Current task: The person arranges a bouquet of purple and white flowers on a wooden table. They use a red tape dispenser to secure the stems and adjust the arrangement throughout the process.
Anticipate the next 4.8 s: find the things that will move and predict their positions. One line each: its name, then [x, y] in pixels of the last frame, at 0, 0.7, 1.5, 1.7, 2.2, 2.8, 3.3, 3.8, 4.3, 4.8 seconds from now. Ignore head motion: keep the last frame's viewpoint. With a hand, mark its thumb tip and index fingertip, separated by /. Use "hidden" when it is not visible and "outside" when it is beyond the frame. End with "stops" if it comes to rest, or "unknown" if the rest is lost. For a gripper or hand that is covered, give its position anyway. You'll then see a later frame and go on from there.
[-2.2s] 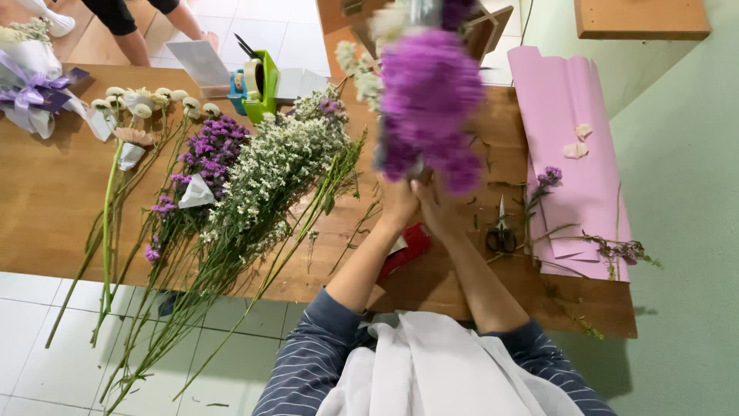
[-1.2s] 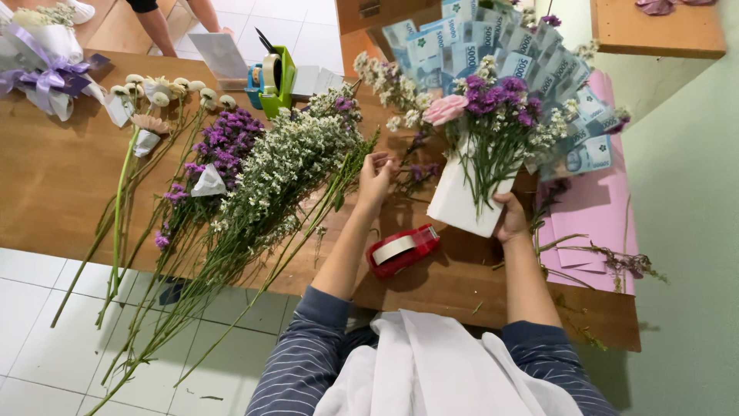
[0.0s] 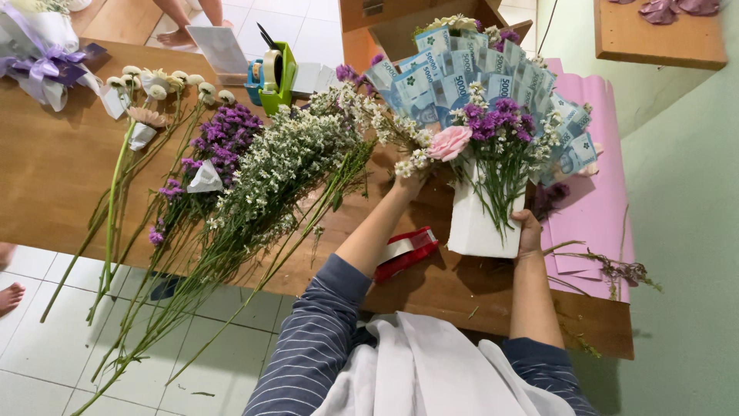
money and flower bouquet on white foam base: [487, 136] [486, 136] [484, 132] [488, 128] [500, 108] [474, 104] [455, 102] [429, 97] [432, 106] [437, 116]
left hand: [401, 161]/[425, 147] [426, 195]/[423, 197] [401, 186]/[396, 172] [401, 181]/[394, 153] [469, 177]/[473, 183] [473, 182]/[457, 183] [444, 187]/[420, 170] [426, 172]/[390, 162] [432, 177]/[392, 163] [438, 182]/[397, 167]
right hand: [514, 221]/[504, 204] [508, 225]/[498, 207] [513, 223]/[504, 206] [516, 217]/[506, 198] [518, 208]/[512, 185] [530, 189]/[510, 174] [474, 203]/[494, 170] [459, 233]/[446, 219] [423, 285]/[433, 267] [465, 263]/[467, 268]

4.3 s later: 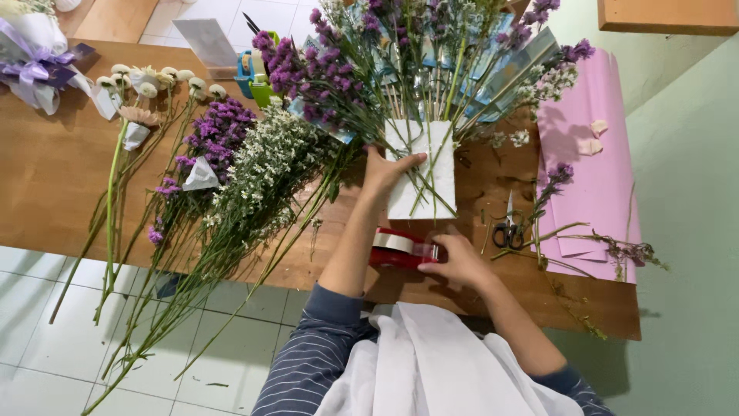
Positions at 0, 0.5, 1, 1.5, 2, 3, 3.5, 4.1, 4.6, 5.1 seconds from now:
money and flower bouquet on white foam base: [421, 90] [428, 100] [429, 100] [441, 101] [426, 94] [445, 93] [447, 91] [444, 90] [436, 87] [432, 87]
red tape dispenser: [404, 250] [396, 236] stops
left hand: [424, 165]/[384, 152] [431, 169]/[390, 155] [434, 169]/[393, 156] [443, 170]/[401, 158] [424, 164]/[391, 154] [438, 182]/[407, 163] [444, 178]/[406, 163] [436, 182]/[408, 167] [435, 179]/[401, 169] [427, 179]/[405, 169]
right hand: [420, 274]/[430, 256] [462, 251]/[464, 256] [441, 254]/[446, 255] [441, 251]/[442, 253] [468, 241]/[468, 236] [532, 113]/[539, 122] [529, 110]/[533, 121] [531, 97]/[534, 117] [518, 100]/[547, 111] [535, 100]/[540, 102]

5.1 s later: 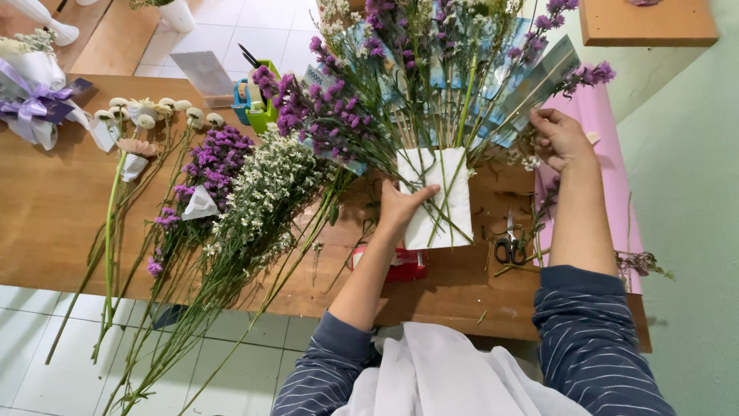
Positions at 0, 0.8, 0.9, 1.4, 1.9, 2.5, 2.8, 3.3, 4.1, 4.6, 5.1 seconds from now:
money and flower bouquet on white foam base: [430, 110] [431, 112] [433, 111] [432, 113] [437, 113] [421, 99] [408, 96] [412, 97] [427, 106] stops
left hand: [429, 200]/[407, 190] [432, 203]/[407, 187] [434, 203]/[406, 186] [438, 199]/[403, 187] [442, 200]/[408, 188] [423, 183]/[395, 175] [408, 177]/[379, 172] [417, 180]/[382, 167] [435, 183]/[392, 168] [434, 189]/[400, 178] [434, 192]/[396, 173]
right hand: [530, 118]/[535, 119] [535, 113]/[547, 119] [533, 111]/[544, 119] [532, 115]/[541, 124] [537, 121]/[546, 122] [504, 230]/[491, 236] [412, 283]/[417, 254] [425, 256]/[422, 256] [434, 257]/[430, 257] [442, 254]/[440, 255] [542, 142]/[540, 143]

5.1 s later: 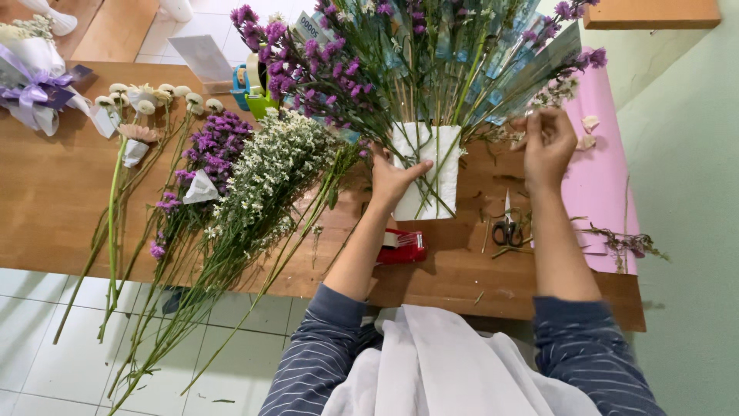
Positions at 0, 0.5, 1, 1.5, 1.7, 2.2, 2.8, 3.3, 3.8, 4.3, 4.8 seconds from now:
left hand: [430, 171]/[393, 153] [432, 173]/[388, 146] [435, 169]/[387, 137] [404, 149]/[381, 143] [430, 169]/[379, 133] [429, 166]/[389, 142] [415, 173]/[369, 155] [419, 169]/[372, 148] [421, 172]/[377, 143] [421, 171]/[376, 151] [421, 170]/[370, 149]
right hand: [536, 119]/[535, 120] [513, 81]/[517, 87] [508, 84]/[512, 93] [513, 95]/[521, 88] [504, 77]/[528, 84] [536, 72]/[539, 69] [566, 70]/[569, 60] [546, 69]/[550, 63] [516, 96]/[518, 95] [520, 93]/[527, 89] [519, 105]/[517, 93]

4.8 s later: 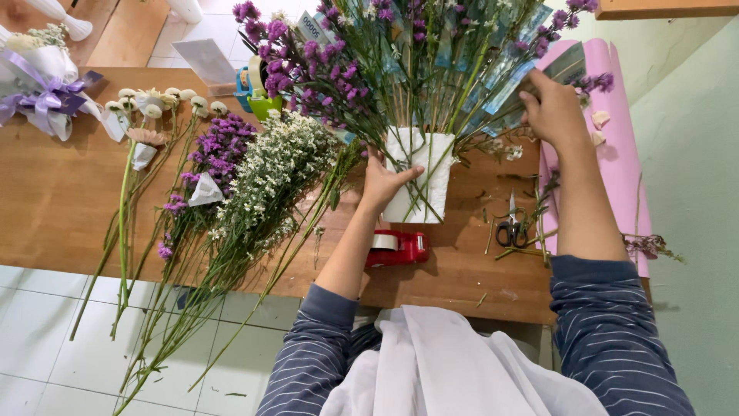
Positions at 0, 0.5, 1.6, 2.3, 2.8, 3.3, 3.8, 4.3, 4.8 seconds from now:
money and flower bouquet on white foam base: [421, 92] [426, 93] [418, 82] [489, 103] [506, 120] [501, 132] [501, 149] [487, 151] [450, 178]
red tape dispenser: [396, 247] [396, 247] [396, 247] [396, 247] [396, 247] [372, 242] [291, 220] [291, 226] [291, 226]
small forked purple flower sprig: hidden hidden hidden [394, 180] [394, 180] [394, 180] [394, 180] [386, 184] [319, 155]
left hand: [422, 173]/[372, 151] [426, 175]/[375, 147] [453, 165]/[407, 164] [471, 239]/[477, 208] [419, 246]/[394, 207] [374, 268]/[348, 229] [305, 235]/[262, 227] [350, 209]/[353, 203] [376, 224]/[368, 221]
right hand: [523, 104]/[521, 92] [506, 108]/[518, 92] [429, 207]/[444, 178] [454, 203]/[468, 198] [490, 222]/[498, 192] [507, 217]/[510, 197] [511, 233]/[512, 211] [499, 233]/[498, 214] [473, 256]/[472, 235]

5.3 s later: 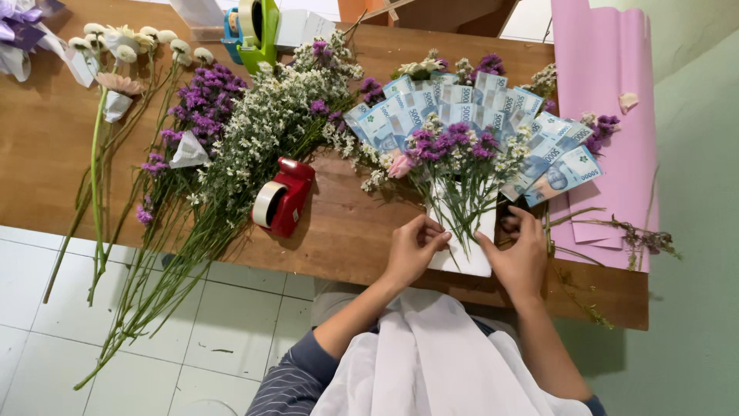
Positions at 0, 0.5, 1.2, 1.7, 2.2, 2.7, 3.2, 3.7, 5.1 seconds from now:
money and flower bouquet on white foam base: [462, 159] [463, 157] [463, 157] [463, 157] [471, 159] [472, 159] [474, 135] [461, 96] [471, 143]
small forked purple flower sprig: [406, 176] [400, 177] [391, 166] [396, 168] [394, 168] [394, 168] [389, 143] [345, 115] [396, 160]
short purple flower sprig: hidden hidden hidden hidden hidden hidden [552, 215] [610, 164] [471, 161]
left hand: [453, 241]/[445, 237] [447, 238]/[440, 226] [430, 204]/[414, 199] [444, 211]/[419, 205] [467, 230]/[440, 213] [468, 234]/[432, 228] [463, 219]/[432, 203] [451, 200]/[420, 172] [452, 212]/[438, 207]
right hand: [477, 242]/[505, 223] [440, 224]/[437, 219] [430, 218]/[431, 215] [556, 224]/[563, 224] [529, 216]/[543, 212] [528, 231]/[546, 229] [557, 234]/[563, 233] [589, 228]/[599, 222] [455, 213]/[454, 207]

